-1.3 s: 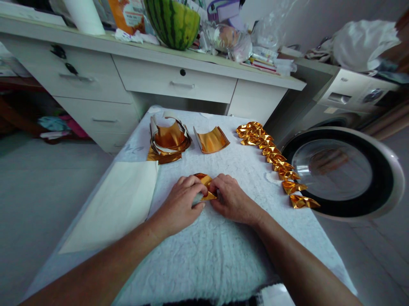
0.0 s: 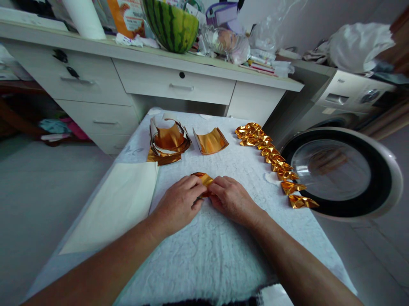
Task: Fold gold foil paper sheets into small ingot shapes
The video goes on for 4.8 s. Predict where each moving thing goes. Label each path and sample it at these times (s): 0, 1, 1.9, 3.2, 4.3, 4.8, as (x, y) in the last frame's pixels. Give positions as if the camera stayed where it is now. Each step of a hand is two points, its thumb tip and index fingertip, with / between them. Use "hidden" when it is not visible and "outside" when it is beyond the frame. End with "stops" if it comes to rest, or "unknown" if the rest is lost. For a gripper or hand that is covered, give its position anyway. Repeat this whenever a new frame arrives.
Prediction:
left hand: (201, 198)/(208, 195) (204, 195)/(208, 183) (193, 192)/(196, 196) (197, 187)/(193, 192) (197, 186)/(191, 190) (194, 186)/(200, 186)
right hand: (211, 195)/(210, 196) (212, 192)/(211, 196) (216, 191)/(211, 195) (213, 186)/(212, 190) (213, 185)/(213, 187) (214, 183)/(211, 185)

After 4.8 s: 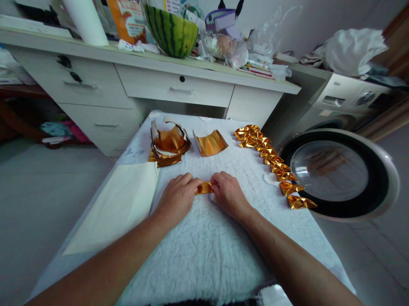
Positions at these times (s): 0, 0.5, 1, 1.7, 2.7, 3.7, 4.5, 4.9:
right hand: (213, 185)/(211, 186) (205, 190)/(208, 187) (201, 189)/(208, 185) (209, 188)/(214, 175) (211, 188)/(207, 180) (213, 188)/(207, 182) (215, 196)/(211, 186) (213, 190)/(210, 188)

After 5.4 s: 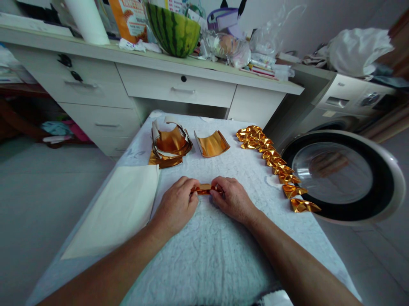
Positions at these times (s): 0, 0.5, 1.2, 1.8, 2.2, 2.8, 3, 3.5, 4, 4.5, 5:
gold foil paper ingot: (204, 189) (204, 190) (203, 194) (206, 194) (207, 196) (213, 191) (214, 191) (214, 193) (216, 196) stops
left hand: (194, 192)/(201, 189) (195, 189)/(199, 190) (194, 192)/(198, 191) (194, 192)/(197, 194) (196, 188)/(199, 194) (203, 188)/(203, 189) (203, 189)/(201, 191) (204, 194)/(201, 195) (207, 199)/(203, 201) (208, 202)/(204, 202) (207, 198)/(202, 198)
right hand: (213, 191)/(212, 190) (216, 189)/(212, 188) (215, 192)/(210, 192) (218, 198)/(212, 190) (219, 194)/(217, 195) (228, 194)/(225, 190) (228, 195)/(226, 190) (228, 196)/(225, 192) (230, 200)/(227, 193) (230, 196)/(226, 192) (227, 199)/(226, 197)

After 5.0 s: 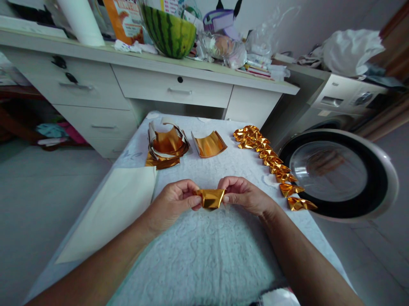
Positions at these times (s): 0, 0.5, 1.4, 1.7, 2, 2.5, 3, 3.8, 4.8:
gold foil paper ingot: (212, 198) (209, 190) (214, 183) (235, 163) (248, 148) stops
left hand: (204, 199)/(199, 199) (193, 194)/(200, 194) (198, 204)/(209, 180) (197, 203)/(209, 185) (197, 203)/(209, 190) (197, 203)/(209, 193) (198, 204)/(209, 195) (199, 204)/(208, 201) (198, 205)/(208, 203)
right hand: (224, 199)/(223, 197) (222, 192)/(221, 189) (223, 180)/(225, 180) (247, 163)/(246, 165) (261, 152)/(258, 154) (262, 150)/(260, 151) (253, 146)/(250, 146) (209, 157)/(206, 158) (201, 159)/(198, 158)

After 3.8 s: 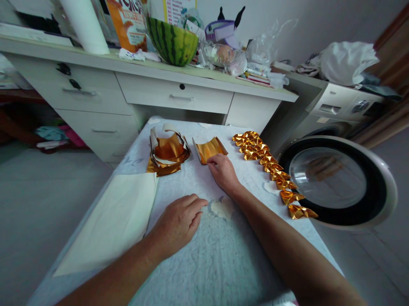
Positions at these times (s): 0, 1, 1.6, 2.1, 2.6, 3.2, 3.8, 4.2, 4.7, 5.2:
gold foil paper sheet: (210, 150) (209, 149) (209, 149) (209, 149) (209, 151) (203, 177) (200, 186) (201, 183) (199, 182) (209, 201)
left hand: (200, 211)/(209, 208) (199, 212)/(208, 211) (199, 214)/(207, 213) (199, 213)/(207, 214) (199, 207)/(205, 200) (189, 188)/(191, 181) (186, 197)/(187, 176) (186, 191)/(190, 183) (179, 188)/(186, 182) (187, 214)/(193, 212)
right hand: (210, 163)/(206, 164) (201, 165)/(198, 163) (206, 158)/(202, 160) (205, 159)/(202, 162) (209, 162)/(210, 163) (197, 200)/(196, 202) (212, 181)/(205, 174) (217, 180)/(208, 176) (215, 181)/(210, 174) (218, 210)/(211, 200)

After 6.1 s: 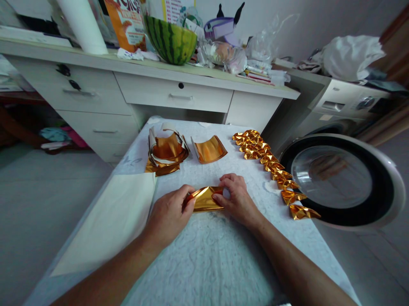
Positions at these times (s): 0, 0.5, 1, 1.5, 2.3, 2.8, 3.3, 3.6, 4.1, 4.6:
left hand: (192, 199)/(195, 195) (190, 199)/(192, 198) (191, 198)/(196, 187) (191, 199)/(196, 187) (194, 195)/(193, 185) (194, 195)/(193, 197) stops
right hand: (215, 195)/(218, 190) (214, 195)/(216, 183) (214, 195)/(216, 185) (216, 193)/(214, 191) (215, 192)/(220, 186) (215, 191)/(221, 188) (216, 192)/(223, 179) (216, 190)/(221, 191) (218, 190)/(224, 176) (218, 188)/(220, 189)

